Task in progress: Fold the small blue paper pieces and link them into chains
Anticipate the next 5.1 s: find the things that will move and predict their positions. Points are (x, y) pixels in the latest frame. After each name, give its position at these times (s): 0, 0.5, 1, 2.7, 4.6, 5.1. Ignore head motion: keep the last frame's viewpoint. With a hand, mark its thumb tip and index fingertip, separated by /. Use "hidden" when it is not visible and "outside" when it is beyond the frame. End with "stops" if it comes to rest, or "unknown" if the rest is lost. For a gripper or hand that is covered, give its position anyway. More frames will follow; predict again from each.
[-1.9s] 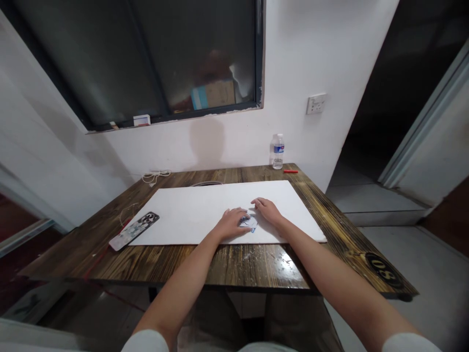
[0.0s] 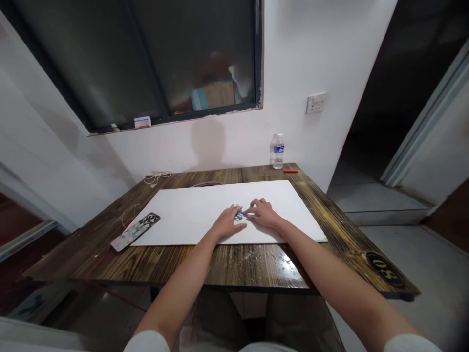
left hand: (245, 225)/(243, 208) (236, 220)/(245, 209) (224, 200)/(224, 202) (245, 228)/(246, 215) (234, 214)/(233, 210) (243, 219)/(238, 204)
right hand: (247, 216)/(242, 213) (251, 206)/(249, 208) (262, 191)/(261, 196) unknown

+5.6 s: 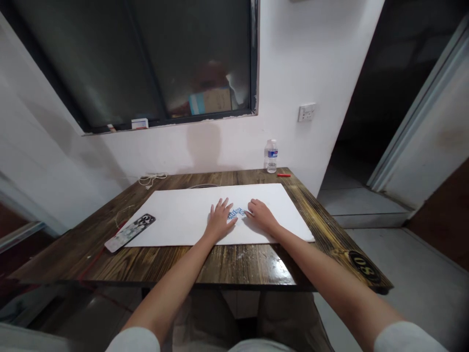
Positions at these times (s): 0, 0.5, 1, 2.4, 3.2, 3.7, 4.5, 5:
left hand: (235, 219)/(233, 205) (230, 218)/(231, 217) (237, 221)/(236, 211) (240, 224)/(240, 221) (240, 222)/(239, 211) (238, 220)/(235, 209) (237, 218)/(236, 215) (239, 219)/(230, 206)
right hand: (246, 213)/(248, 213) (245, 213)/(245, 217) (240, 221)/(238, 210) (240, 222)/(239, 211) (242, 216)/(240, 213) (243, 214)/(241, 212) (246, 212)/(244, 213) (243, 215)/(245, 204)

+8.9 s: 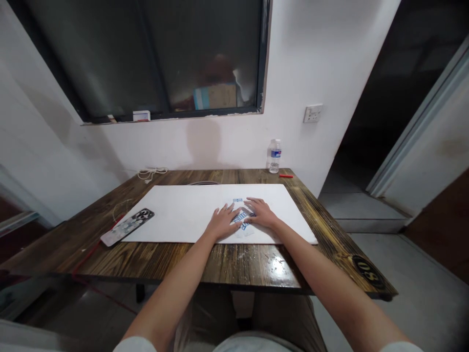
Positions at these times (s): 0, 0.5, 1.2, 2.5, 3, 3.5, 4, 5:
left hand: (241, 222)/(240, 210) (243, 226)/(242, 212) (242, 227)/(239, 209) (236, 222)/(236, 210) (237, 224)/(242, 221) (238, 229)/(242, 214) (237, 229)/(241, 215) (232, 224)/(235, 211)
right hand: (244, 221)/(243, 202) (244, 216)/(243, 206) (244, 217)/(245, 204) (250, 210)/(249, 206) (252, 210)/(254, 204) (245, 217)/(242, 209) (246, 215)/(246, 205) (244, 217)/(242, 209)

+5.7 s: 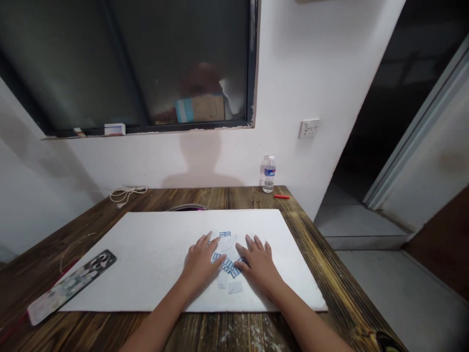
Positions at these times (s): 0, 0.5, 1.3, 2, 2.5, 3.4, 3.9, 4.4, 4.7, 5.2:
pile of small blue and white paper pieces: (228, 263) (231, 263) (233, 259) (236, 258) (236, 256) (237, 259) (237, 258) (237, 257) (235, 260) (237, 255)
left hand: (223, 256)/(221, 239) (229, 252)/(230, 235) (233, 254)/(234, 238) (234, 253)/(237, 251) (236, 259)/(240, 248) (234, 255)/(231, 239) (238, 266)/(241, 252) (238, 266)/(241, 247) (232, 251)/(232, 242) (235, 262)/(240, 255)
right hand: (236, 262)/(236, 245) (236, 260)/(238, 241) (235, 260)/(240, 238) (255, 239)/(252, 239) (250, 258)/(244, 246) (250, 271)/(244, 248) (249, 250)/(246, 254) (248, 252)/(245, 245) (243, 279)/(240, 275) (245, 257)/(241, 251)

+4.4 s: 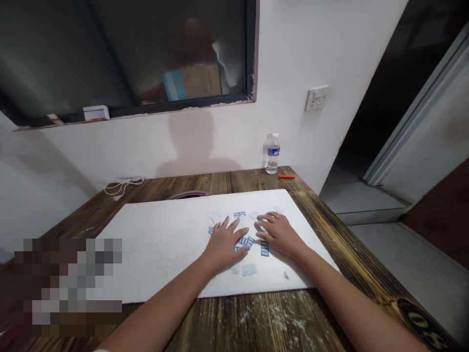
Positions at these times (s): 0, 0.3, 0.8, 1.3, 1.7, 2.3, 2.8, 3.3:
left hand: (247, 248)/(248, 230) (240, 234)/(239, 225) (244, 245)/(248, 237) (251, 265)/(253, 231) (250, 253)/(249, 226) (241, 237)/(234, 220) (249, 252)/(252, 228) (251, 259)/(253, 231)
right hand: (257, 234)/(253, 227) (254, 261)/(250, 257) (254, 239)/(249, 233) (258, 230)/(255, 216) (256, 234)/(253, 225) (257, 236)/(251, 225) (255, 244)/(249, 228) (256, 237)/(254, 220)

